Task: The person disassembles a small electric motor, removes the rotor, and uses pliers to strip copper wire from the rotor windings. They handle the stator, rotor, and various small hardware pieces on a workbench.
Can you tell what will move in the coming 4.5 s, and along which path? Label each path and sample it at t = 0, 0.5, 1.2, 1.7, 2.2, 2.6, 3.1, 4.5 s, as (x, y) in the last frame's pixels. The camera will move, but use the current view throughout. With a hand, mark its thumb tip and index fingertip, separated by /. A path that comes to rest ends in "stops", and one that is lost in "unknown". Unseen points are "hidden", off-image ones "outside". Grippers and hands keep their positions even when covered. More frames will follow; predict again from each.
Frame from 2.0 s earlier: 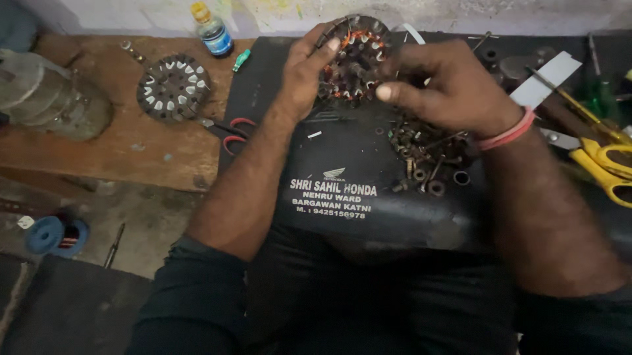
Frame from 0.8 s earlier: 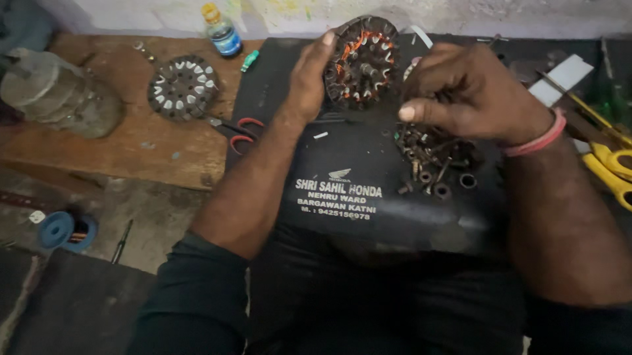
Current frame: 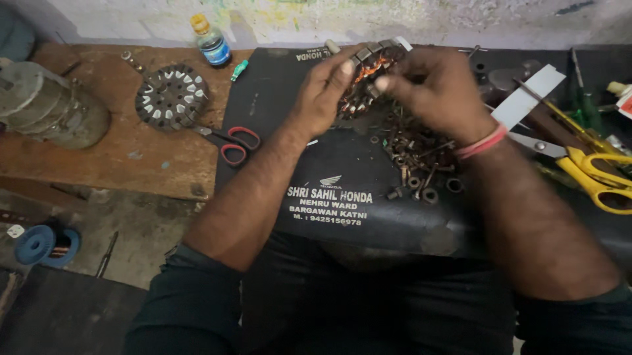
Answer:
motor stator with copper windings and shaft: (369, 77) (379, 82) (380, 84) (350, 76) (359, 81) (363, 83) (368, 87) (365, 80)
left hand: (349, 67)/(365, 49) (370, 83)/(384, 57) (374, 90)/(386, 63) (319, 60)/(339, 43) (341, 69)/(359, 50) (349, 74)/(368, 55) (371, 92)/(384, 67) (359, 79)/(373, 57)
right hand: (394, 82)/(402, 84) (417, 59)/(421, 64) (455, 21)/(451, 34) (465, 52)/(468, 50) (395, 65)/(400, 56) (384, 94)/(390, 83) (400, 67)/(398, 70) (392, 71)/(395, 74)

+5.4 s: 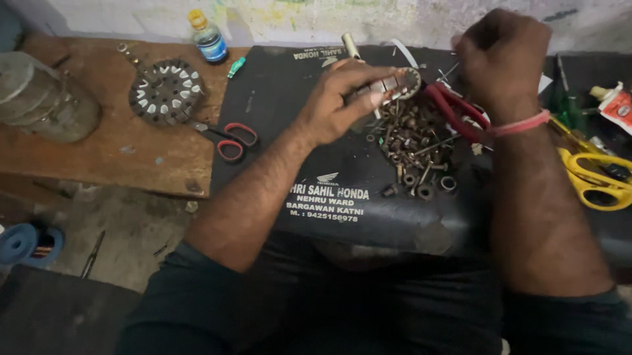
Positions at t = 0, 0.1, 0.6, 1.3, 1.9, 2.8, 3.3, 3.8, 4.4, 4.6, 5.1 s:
motor stator with copper windings and shaft: (375, 90) (361, 81) (365, 78) (370, 80) (375, 80) (364, 81) (375, 78) (371, 77) (364, 74) stops
left hand: (373, 94)/(385, 69) (354, 72)/(369, 53) (348, 63)/(365, 46) (364, 75)/(379, 54) (364, 78)/(377, 57) (366, 80)/(366, 47) (378, 95)/(379, 67) (371, 86)/(367, 57) (367, 75)/(367, 52) (370, 80)/(371, 55) (373, 83)/(373, 54)
right hand: (473, 35)/(477, 33) (473, 45)/(476, 42) (426, 57)/(441, 39) (399, 61)/(405, 62) (463, 35)/(473, 35) (389, 76)/(398, 68) (405, 51)/(415, 55) (472, 41)/(479, 40) (392, 85)/(407, 52) (394, 85)/(404, 41) (397, 76)/(407, 75)

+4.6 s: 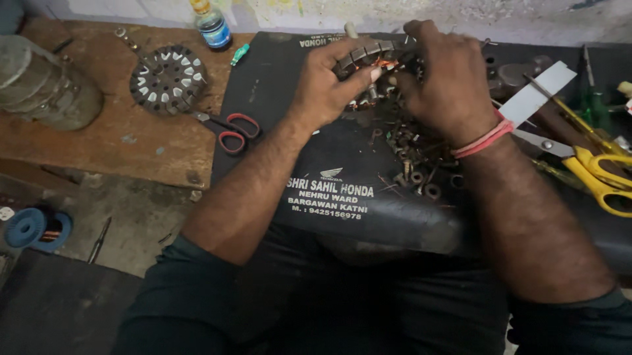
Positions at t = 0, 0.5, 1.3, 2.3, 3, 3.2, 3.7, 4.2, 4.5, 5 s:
motor stator with copper windings and shaft: (370, 69) (372, 69) (362, 64) (375, 70) (371, 85) (371, 92) (365, 56) (364, 63) (362, 61) (371, 81)
left hand: (376, 74)/(377, 47) (379, 77)/(380, 46) (364, 57)/(362, 34) (384, 84)/(384, 49) (381, 97)/(388, 70) (382, 101)/(392, 74) (366, 69)/(365, 38) (368, 78)/(369, 46) (367, 76)/(366, 41) (373, 94)/(380, 66)
right hand: (401, 80)/(413, 34) (405, 70)/(415, 70) (488, 42)/(501, 13) (405, 70)/(420, 75) (401, 60)/(416, 64) (432, 37)/(444, 41) (477, 24)/(500, 4) (415, 56)/(406, 50) (408, 69)/(416, 69) (480, 32)/(478, 31)

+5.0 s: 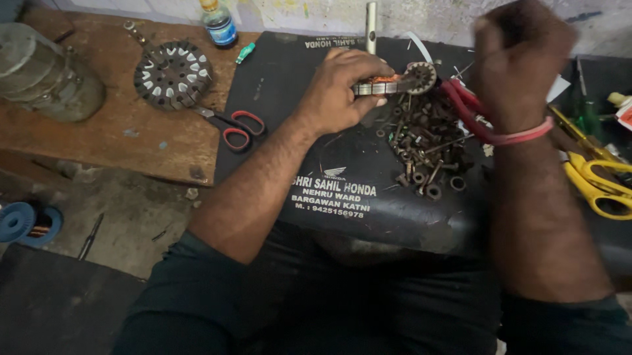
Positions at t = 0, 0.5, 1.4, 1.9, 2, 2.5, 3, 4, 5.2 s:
motor stator with copper windings and shaft: (377, 86) (368, 61) (370, 78) (368, 60) (363, 52) (372, 61) (373, 88) (376, 65) (374, 67)
left hand: (379, 99)/(387, 71) (369, 76)/(367, 44) (380, 93)/(384, 64) (372, 76)/(371, 46) (367, 64)/(361, 34) (372, 75)/(370, 43) (382, 104)/(390, 76) (375, 80)/(377, 48) (377, 81)/(379, 49)
right hand: (485, 42)/(483, 41) (436, 65)/(452, 21) (404, 71)/(416, 74) (464, 57)/(474, 57) (454, 70)/(469, 62) (388, 83)/(404, 66) (423, 54)/(432, 62) (399, 80)/(411, 75) (387, 89)/(400, 80)

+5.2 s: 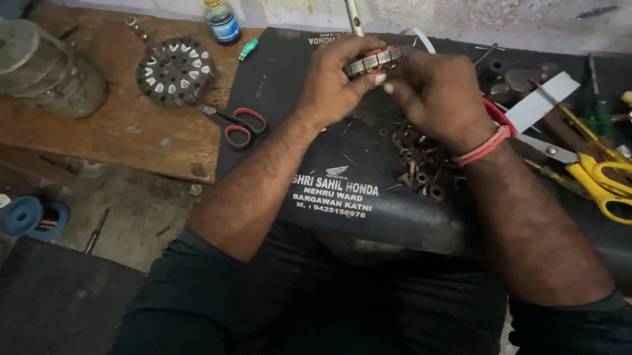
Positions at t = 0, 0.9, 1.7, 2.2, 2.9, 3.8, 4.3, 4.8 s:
motor stator with copper windings and shaft: (374, 63) (371, 56) (364, 51) (366, 72) (363, 51) (361, 49) (371, 57) (371, 83)
left hand: (378, 77)/(380, 44) (372, 73)/(373, 41) (366, 64)/(361, 32) (375, 83)/(378, 52) (363, 63)/(359, 32) (367, 65)/(363, 31) (369, 75)/(371, 40) (382, 94)/(386, 65)
right hand: (388, 86)/(401, 77) (486, 26)/(498, 33) (419, 57)/(438, 28) (399, 64)/(413, 67) (440, 55)/(448, 27) (450, 56)/(464, 47) (388, 77)/(402, 65) (398, 64)/(416, 65)

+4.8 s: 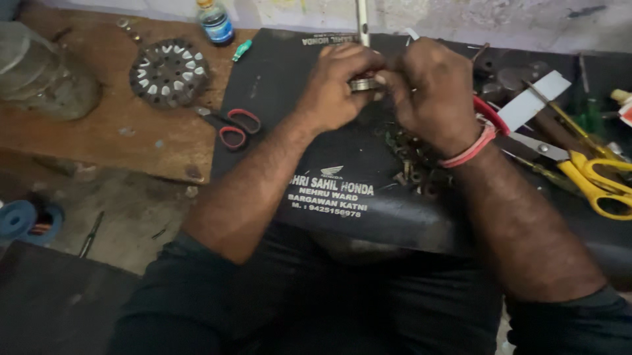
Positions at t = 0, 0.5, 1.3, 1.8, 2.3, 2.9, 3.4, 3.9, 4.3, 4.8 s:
motor stator with copper windings and shaft: (367, 82) (365, 61) (366, 63) (375, 88) (364, 67) (344, 68) (330, 60) (318, 63) (329, 60) (333, 57)
left hand: (379, 93)/(383, 63) (369, 79)/(371, 47) (376, 80)/(376, 46) (375, 102)/(385, 72) (371, 82)/(371, 50) (362, 39)/(369, 44) (330, 28)/(342, 27) (329, 33)/(338, 32) (337, 32)/(354, 29) (348, 31)/(365, 27)
right hand: (395, 63)/(413, 64) (456, 34)/(468, 37) (392, 74)/(400, 72) (431, 39)/(440, 43) (396, 75)/(399, 43) (365, 69)/(375, 37) (360, 61)/(366, 51) (347, 47)/(353, 49) (358, 47)/(365, 49) (373, 55)/(365, 47)

